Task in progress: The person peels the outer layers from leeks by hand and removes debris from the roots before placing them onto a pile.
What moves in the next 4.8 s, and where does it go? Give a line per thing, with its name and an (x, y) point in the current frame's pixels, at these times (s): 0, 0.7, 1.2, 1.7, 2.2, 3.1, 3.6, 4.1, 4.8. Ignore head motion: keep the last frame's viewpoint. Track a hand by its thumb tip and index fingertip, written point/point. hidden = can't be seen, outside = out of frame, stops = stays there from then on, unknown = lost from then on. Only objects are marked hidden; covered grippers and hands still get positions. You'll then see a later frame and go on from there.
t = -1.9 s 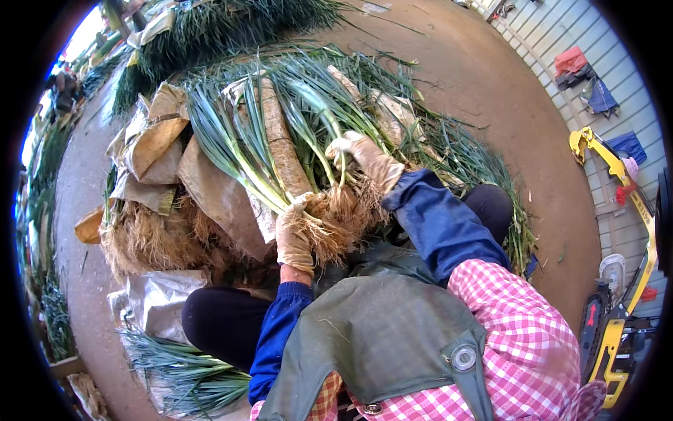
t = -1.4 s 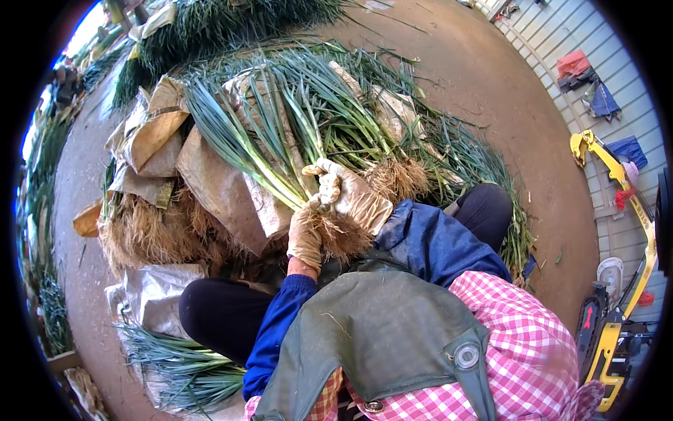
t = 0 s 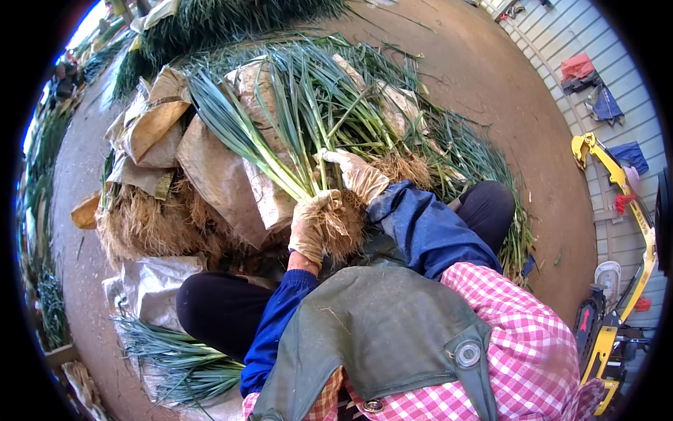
bunch of leeks: (284, 163) (285, 163) (292, 159) (291, 167) (279, 166) (254, 159) (271, 160) (284, 153) (289, 161)
small clump of leeks: hidden hidden hidden hidden hidden (372, 120) (367, 111) (379, 98) hidden
peeled leek leaves: hidden hidden hidden hidden (348, 200) (524, 208) hidden hidden hidden
left hand: (326, 195)/(335, 193) (319, 197)/(329, 191) (330, 193)/(338, 187) (336, 199)/(341, 193) (321, 195)/(324, 190) (279, 196)/(292, 185) (316, 199)/(321, 195) (323, 192)/(328, 186) (319, 198)/(324, 191)
right hand: (324, 151)/(315, 156) (338, 128)/(332, 138) (342, 135)/(342, 143) (325, 134)/(327, 134) (336, 171)/(331, 178) (538, 222)/(541, 218) (388, 138)/(397, 140) (389, 128)/(396, 125) (325, 182)/(321, 174)

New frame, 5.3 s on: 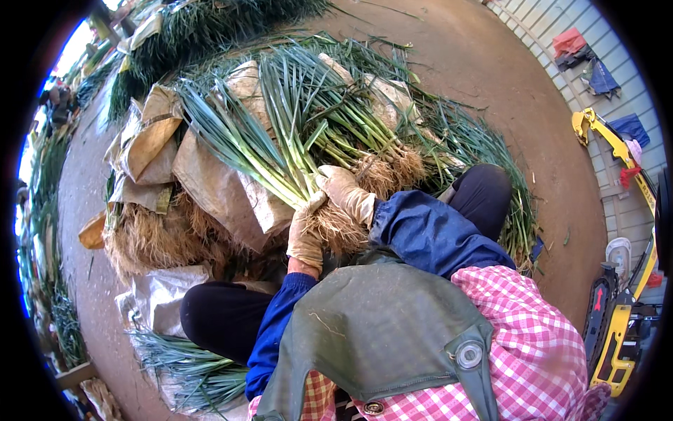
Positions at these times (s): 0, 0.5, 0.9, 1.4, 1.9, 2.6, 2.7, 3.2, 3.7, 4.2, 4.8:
peeled leek leaves: hidden hidden hidden hidden hidden hidden (299, 166) (355, 205) (336, 218) hidden hidden
left hand: (315, 197)/(320, 187) (316, 196)/(320, 187) (313, 198)/(317, 189) (316, 196)/(319, 188) (326, 204)/(326, 199) (318, 199)/(318, 196) (314, 197)/(314, 193) (313, 199)/(317, 191) (307, 200)/(315, 195) (311, 199)/(319, 192) (309, 198)/(317, 189)
right hand: (313, 177)/(318, 175) (310, 177)/(317, 177) (329, 160)/(340, 159) (330, 155)/(334, 149) (315, 144)/(319, 148) (302, 143)/(303, 151) (307, 168)/(310, 177) (311, 190)/(316, 192) (314, 223)/(312, 221) (303, 155)/(313, 157) (309, 152)/(313, 156)

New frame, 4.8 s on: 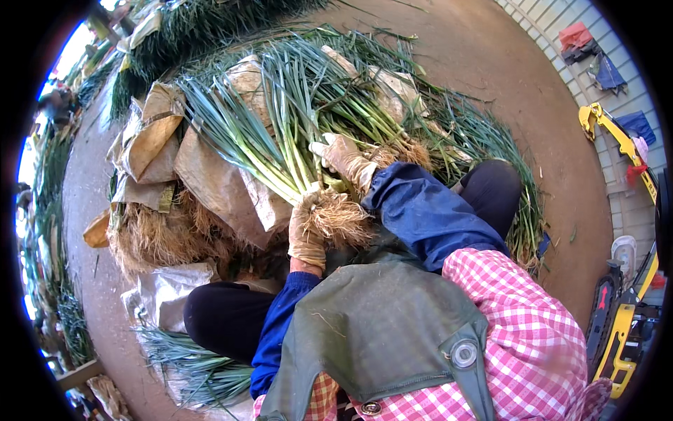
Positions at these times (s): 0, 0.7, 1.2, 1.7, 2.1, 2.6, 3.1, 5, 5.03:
bunch of leeks: (282, 161) (277, 161) (280, 165) (280, 162) (286, 159) (279, 158) (279, 160) (264, 151) (271, 152)
peeled leek leaves: hidden (342, 195) (347, 196) (354, 197) (478, 145) hidden hidden hidden hidden
left hand: (312, 195)/(320, 186) (308, 192)/(313, 188) (316, 197)/(322, 191) (307, 193)/(312, 191) (304, 192)/(309, 195) (306, 188)/(314, 184) (308, 195)/(316, 190) (303, 198)/(307, 183) (313, 199)/(316, 185)
right hand: (311, 148)/(316, 151) (318, 179)/(316, 185) (316, 180)/(321, 186) (343, 178)/(337, 184) (515, 142)/(515, 137) (323, 188)/(314, 176) (322, 146)/(316, 161) (387, 131)/(390, 126) (388, 133)/(391, 130)

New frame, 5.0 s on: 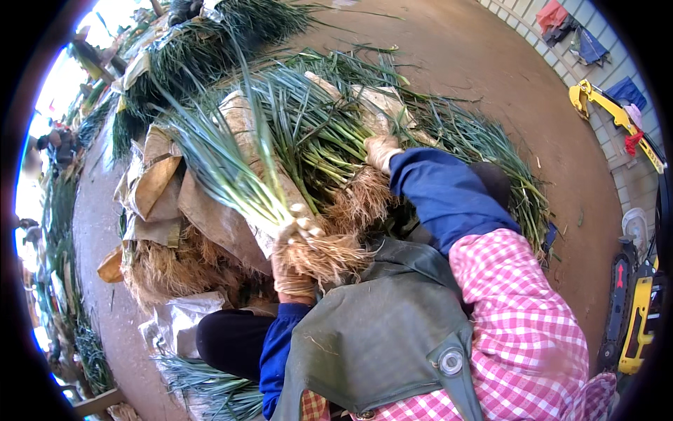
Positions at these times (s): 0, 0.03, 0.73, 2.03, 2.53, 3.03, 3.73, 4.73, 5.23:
bunch of leeks: (252, 187) (259, 187) (271, 193) (263, 201) (276, 194) stops
left hand: (292, 226)/(295, 211) (302, 225)/(304, 212) (311, 226)/(319, 217) (291, 231)/(303, 219) (314, 222)/(324, 214) (318, 222)/(323, 220) (311, 223)/(315, 212) (310, 225)/(319, 211) (303, 217)/(314, 208)
right hand: (371, 149)/(374, 144) (373, 151)/(376, 147) (312, 202)/(313, 206) (307, 231)/(306, 230) (306, 183)/(312, 191) (316, 199)/(321, 197) (361, 201)/(355, 200) (309, 81)/(309, 85) (310, 206)/(314, 214)

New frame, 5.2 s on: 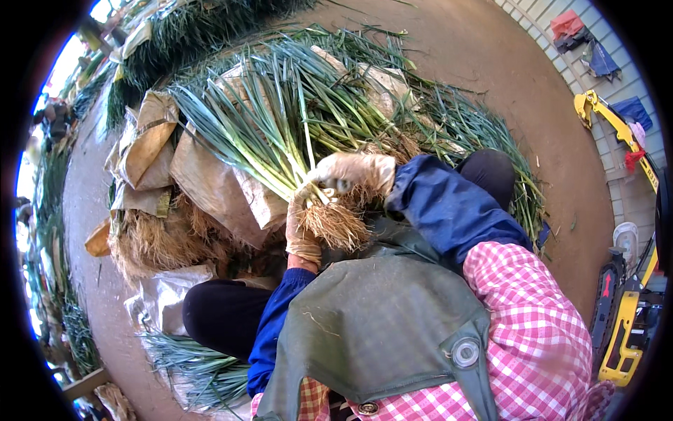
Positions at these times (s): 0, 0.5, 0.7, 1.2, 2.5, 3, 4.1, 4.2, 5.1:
bunch of leeks: (278, 161) (279, 162) (281, 161) (277, 161) (274, 162) (279, 160) (275, 161) (284, 158) (372, 27)
left hand: (304, 188)/(316, 180) (312, 189)/(319, 184) (316, 193)/(323, 181) (311, 195)/(321, 185) (301, 191)/(313, 180) (307, 188)/(317, 182) (301, 193)/(312, 177) (302, 191)/(315, 176) (301, 265)/(301, 257)
right hand: (313, 177)/(315, 185) (320, 194)/(320, 188) (327, 209)/(323, 201) (322, 141)/(325, 131) (303, 159)/(311, 154) (317, 185)/(323, 187) (386, 120)/(380, 123) (347, 130)/(327, 143) (361, 13)/(356, 6)

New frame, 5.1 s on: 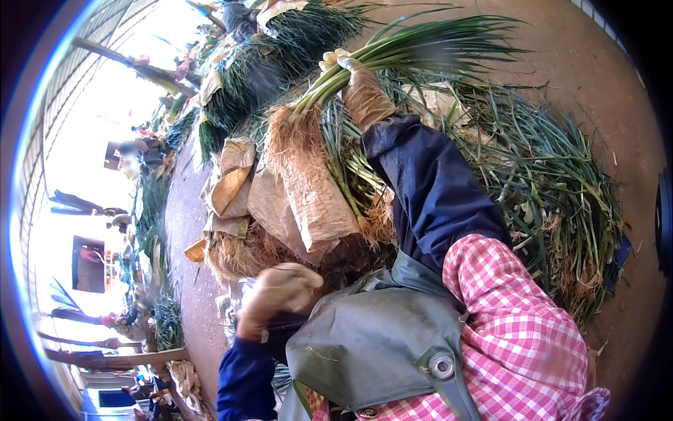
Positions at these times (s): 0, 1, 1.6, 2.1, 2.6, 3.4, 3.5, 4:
bunch of leeks: (355, 65) (364, 68) (351, 76) (339, 73) (305, 56) (297, 21) (263, 11) outside
left hand: (292, 282)/(298, 276) (320, 282)/(321, 262) (345, 207)/(354, 198) (298, 134)/(281, 83) (249, 101)/(241, 91) (172, 64)/(182, 36) (151, 33)/(163, 11) outside
right hand: (336, 59)/(336, 50) (340, 60)/(330, 54) (330, 70)/(322, 63) (295, 87)/(287, 90) (327, 79)/(339, 78) (455, 77)/(456, 78) (509, 104)/(512, 104) (539, 102)/(537, 90)

